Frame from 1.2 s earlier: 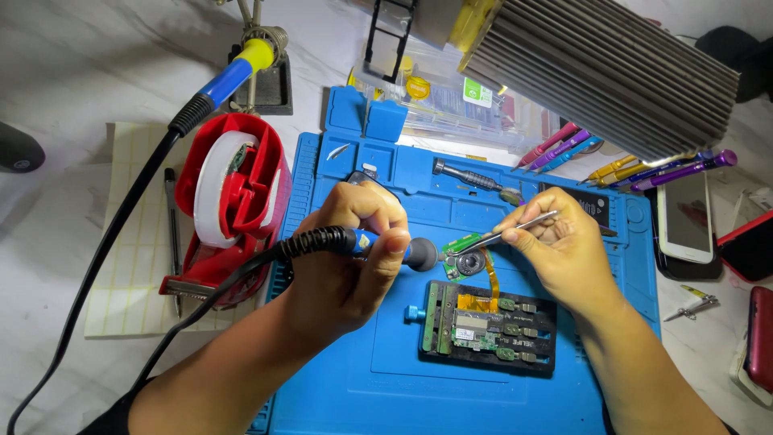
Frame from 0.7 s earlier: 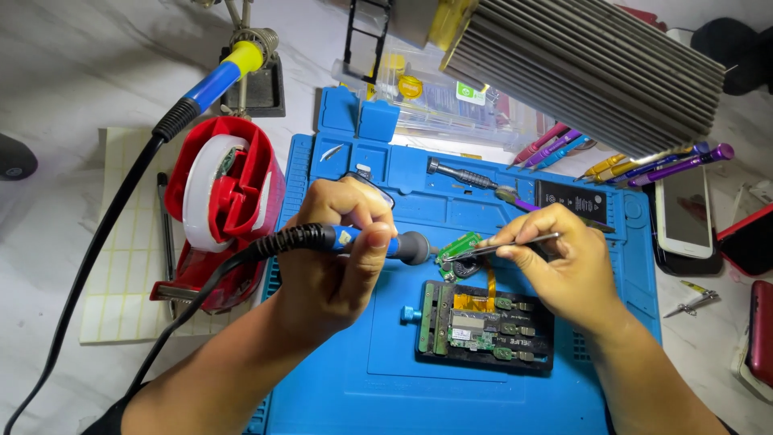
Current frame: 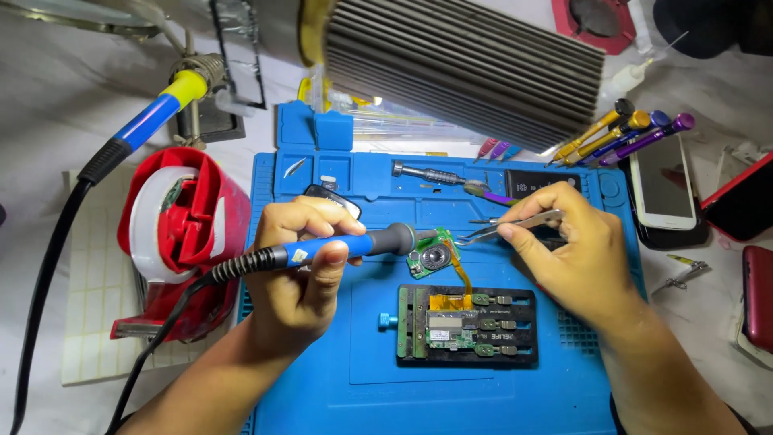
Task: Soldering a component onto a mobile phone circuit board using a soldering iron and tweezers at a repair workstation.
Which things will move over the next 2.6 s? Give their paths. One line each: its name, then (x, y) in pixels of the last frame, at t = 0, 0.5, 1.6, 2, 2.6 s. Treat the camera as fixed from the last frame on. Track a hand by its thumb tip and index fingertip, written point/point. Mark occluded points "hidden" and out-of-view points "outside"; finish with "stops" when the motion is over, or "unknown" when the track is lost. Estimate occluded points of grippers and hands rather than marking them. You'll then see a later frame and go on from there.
blue and black soldering iron: (332, 250) (347, 246) (353, 256) stops
metal tweezers: (512, 226) (510, 232) (506, 245) stops
left hand: (334, 250)/(325, 235) (347, 246)/(334, 234) (353, 259)/(338, 245) (357, 260)/(342, 243) (357, 251)/(346, 242)
right hand: (500, 228)/(519, 220) (492, 236)/(507, 228) (492, 247)/(508, 242) (489, 249)/(508, 245) (489, 249)/(503, 245)

